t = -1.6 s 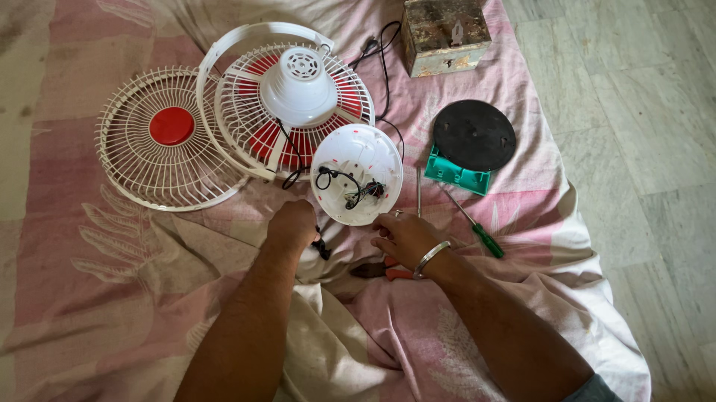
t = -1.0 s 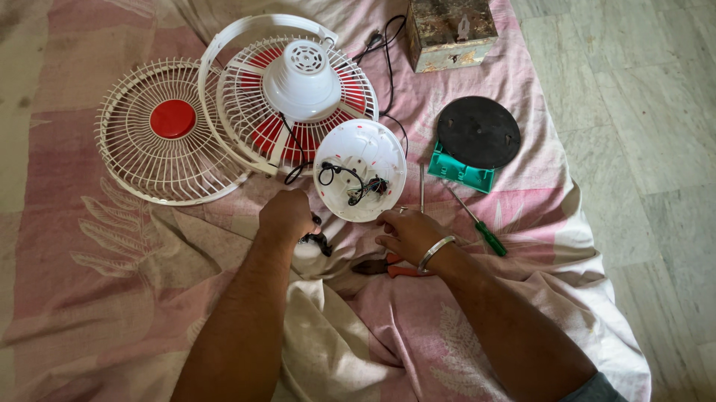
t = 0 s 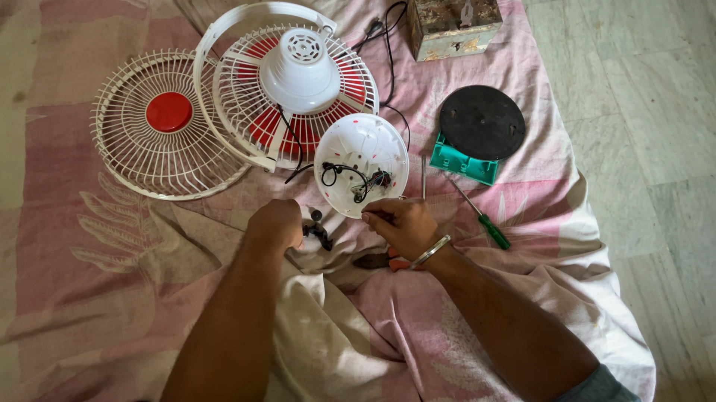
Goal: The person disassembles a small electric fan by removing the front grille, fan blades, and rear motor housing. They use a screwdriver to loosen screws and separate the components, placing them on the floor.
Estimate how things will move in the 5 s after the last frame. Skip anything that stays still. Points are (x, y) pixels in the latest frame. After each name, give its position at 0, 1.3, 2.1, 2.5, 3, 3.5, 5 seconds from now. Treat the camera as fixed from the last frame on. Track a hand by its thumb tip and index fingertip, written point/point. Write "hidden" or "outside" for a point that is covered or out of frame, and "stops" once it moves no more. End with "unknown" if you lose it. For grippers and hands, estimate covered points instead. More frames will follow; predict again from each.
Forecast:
round white and red fan base with wiring: (361, 165) (361, 165) (361, 165) (361, 165) (394, 106) (519, 28) (507, 50)
white fan motor housing with rear grille and red blades: (296, 89) (296, 89) (296, 89) (296, 89) (294, 94) (335, 114) (363, 128)
left hand: (297, 244)/(292, 230) (372, 197)/(374, 200) (337, 177)/(370, 184) (219, 126)/(227, 134) (239, 140)/(246, 166) (331, 185)/(329, 209) (285, 138)/(309, 145)
right hand: (367, 217)/(366, 209) (384, 207)/(380, 196) (366, 221)/(372, 191) (373, 241)/(366, 212) (410, 173)/(408, 165) (500, 134)/(504, 118) (497, 133)/(502, 119)

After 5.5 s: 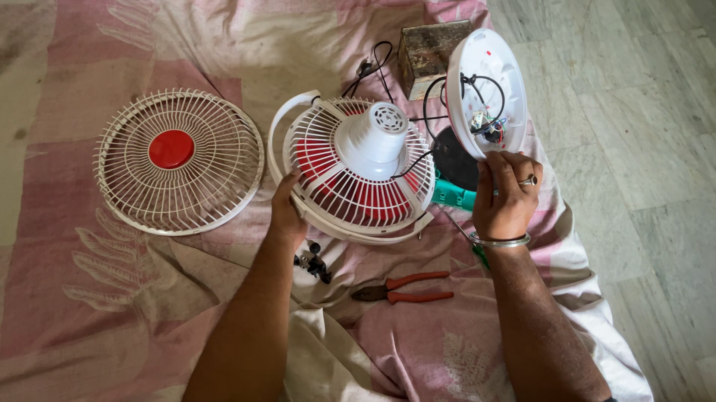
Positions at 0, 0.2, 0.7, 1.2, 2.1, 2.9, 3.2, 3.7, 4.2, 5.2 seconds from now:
round white and red fan base with wiring: (488, 95) (493, 94) (514, 101) (485, 115) (437, 139) (396, 159) (390, 175) (369, 213) (380, 215) (383, 225)
white fan motor housing with rear grille and red blades: (361, 163) (368, 160) (341, 137) (320, 140) (334, 129) (333, 113) (338, 116) stops
left hand: (295, 173)/(312, 172) (309, 182)/(320, 184) (298, 173)/(303, 150) (304, 189)/(315, 183) (350, 179)/(357, 183) (332, 178)/(351, 193) (342, 168)/(340, 194) (334, 199)/(331, 192) (333, 242)/(335, 213) (316, 177)/(325, 192)
right hand: (485, 164)/(489, 152) (490, 164)/(494, 152) (503, 165)/(508, 156) (481, 175)/(484, 163) (433, 198)/(434, 195) (400, 216)/(397, 212) (390, 231)/(385, 228) (412, 210)/(440, 181) (422, 211)/(426, 200) (429, 207)/(430, 199)

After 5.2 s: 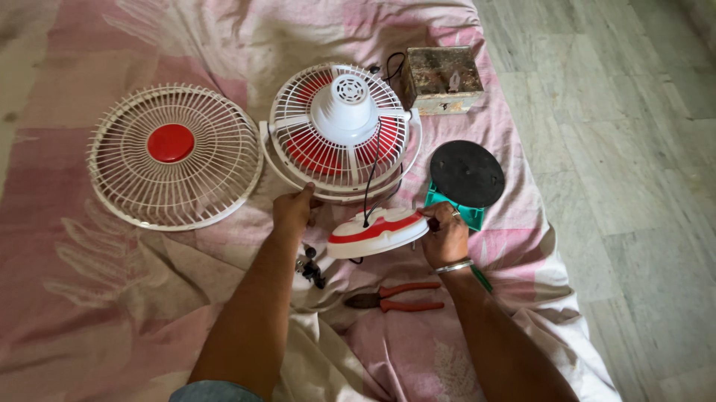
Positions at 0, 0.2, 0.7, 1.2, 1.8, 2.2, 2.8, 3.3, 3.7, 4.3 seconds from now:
round white and red fan base with wiring: (378, 232) (383, 227) (386, 225) (381, 218) (383, 217) (412, 197) (401, 190) (384, 207) stops
left hand: (313, 181)/(320, 197) (311, 178)/(319, 192) (311, 175)/(319, 187) (317, 180)/(327, 190) (318, 179)/(327, 192) (312, 172)/(319, 190) (317, 174)/(326, 191) (321, 178)/(330, 193) (322, 181)/(335, 195) (340, 187)/(341, 197)
right hand: (422, 218)/(424, 210) (424, 208)/(429, 204) (420, 201)/(430, 199) (422, 202)/(428, 197) (421, 202)/(426, 197) (452, 192)/(460, 187) (428, 196)/(433, 192) (418, 196)/(429, 193) stops

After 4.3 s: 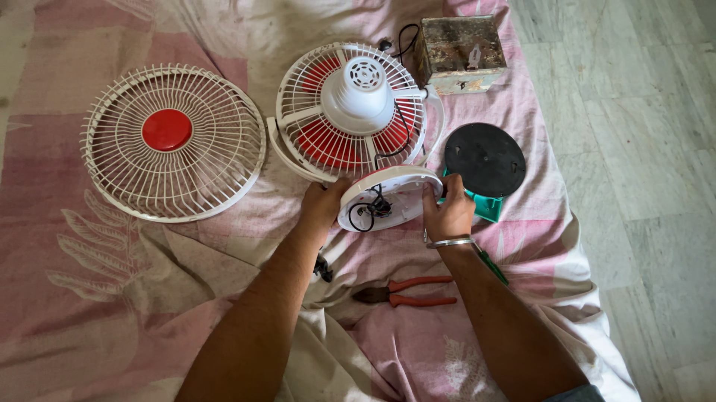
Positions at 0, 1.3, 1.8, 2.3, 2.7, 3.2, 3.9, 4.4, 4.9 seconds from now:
round white and red fan base with wiring: (389, 198) (386, 206) (394, 241) (385, 242) (391, 244) (394, 250) (384, 227) (386, 219) (385, 217)
white fan motor housing with rear grille and red blades: (354, 111) (351, 115) (356, 141) (355, 136) (352, 138) (352, 138) (348, 134) (344, 129) (355, 124)
left hand: (346, 176)/(347, 186) (344, 187)/(339, 194) (354, 210)/(355, 209) (353, 205)/(353, 199) (353, 205)/(353, 200) (352, 208)/(352, 206) (352, 198)/(354, 199) (357, 203)/(358, 205) (349, 198)/(337, 224)
right hand: (427, 186)/(440, 186) (397, 202)/(433, 189) (436, 244)/(437, 215) (414, 219)/(403, 208) (411, 250)/(414, 220) (420, 284)/(408, 226) (419, 218)/(407, 199) (411, 197)/(403, 191) (409, 200)/(403, 184)

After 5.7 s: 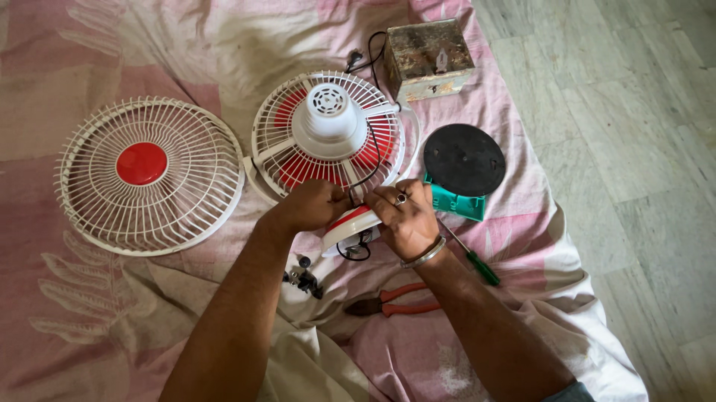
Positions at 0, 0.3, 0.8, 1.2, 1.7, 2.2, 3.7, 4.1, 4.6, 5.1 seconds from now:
left hand: (357, 203)/(342, 210) (357, 202)/(350, 206) (355, 207)/(353, 204) (359, 205)/(358, 201) (350, 209)/(344, 213) (355, 206)/(353, 207) (346, 204)/(346, 201) (341, 203)/(342, 203) (341, 200)/(343, 203) (331, 196)/(333, 201)
right hand: (380, 214)/(365, 194) (378, 212)/(365, 192) (380, 211)/(367, 194) (376, 210)/(359, 197) (386, 205)/(429, 179) (376, 218)/(386, 220) (358, 231)/(380, 196) (355, 227)/(371, 193) (354, 219)/(369, 187) (350, 217)/(372, 186)

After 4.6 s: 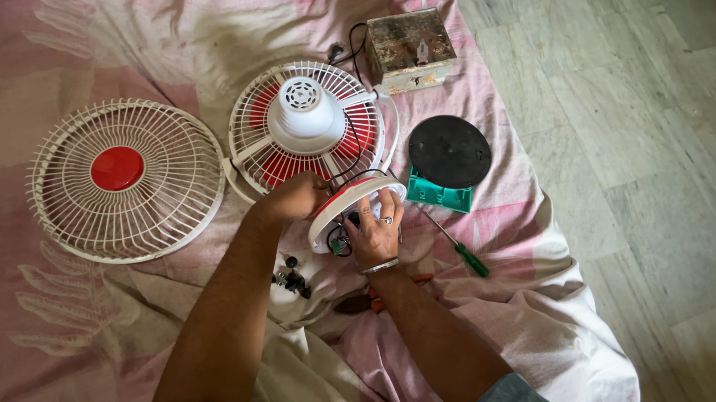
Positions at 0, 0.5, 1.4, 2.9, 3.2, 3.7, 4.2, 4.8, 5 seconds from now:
round white and red fan base with wiring: (357, 212) (352, 210) (352, 209) (347, 194) (351, 178) (355, 190) (355, 195) (354, 197) (359, 220)
white fan motor housing with rear grille and red blades: (307, 131) (311, 129) (312, 130) (332, 123) (340, 114) (329, 122) (313, 127) stops
left hand: (333, 201)/(335, 204) (323, 197)/(325, 203) (326, 188)/(328, 197) (309, 199)/(303, 187) (309, 180)/(306, 167) (328, 205)/(313, 187) (306, 192)/(304, 185) (305, 187)/(300, 183) (309, 183)/(297, 183)
right hand: (346, 221)/(360, 188) (342, 218)/(363, 186) (341, 215)/(364, 191) (340, 206)/(367, 178) (346, 194)/(373, 158) (343, 201)/(369, 169) (357, 201)/(373, 181) (379, 199)/(378, 192) (383, 213)/(382, 206)

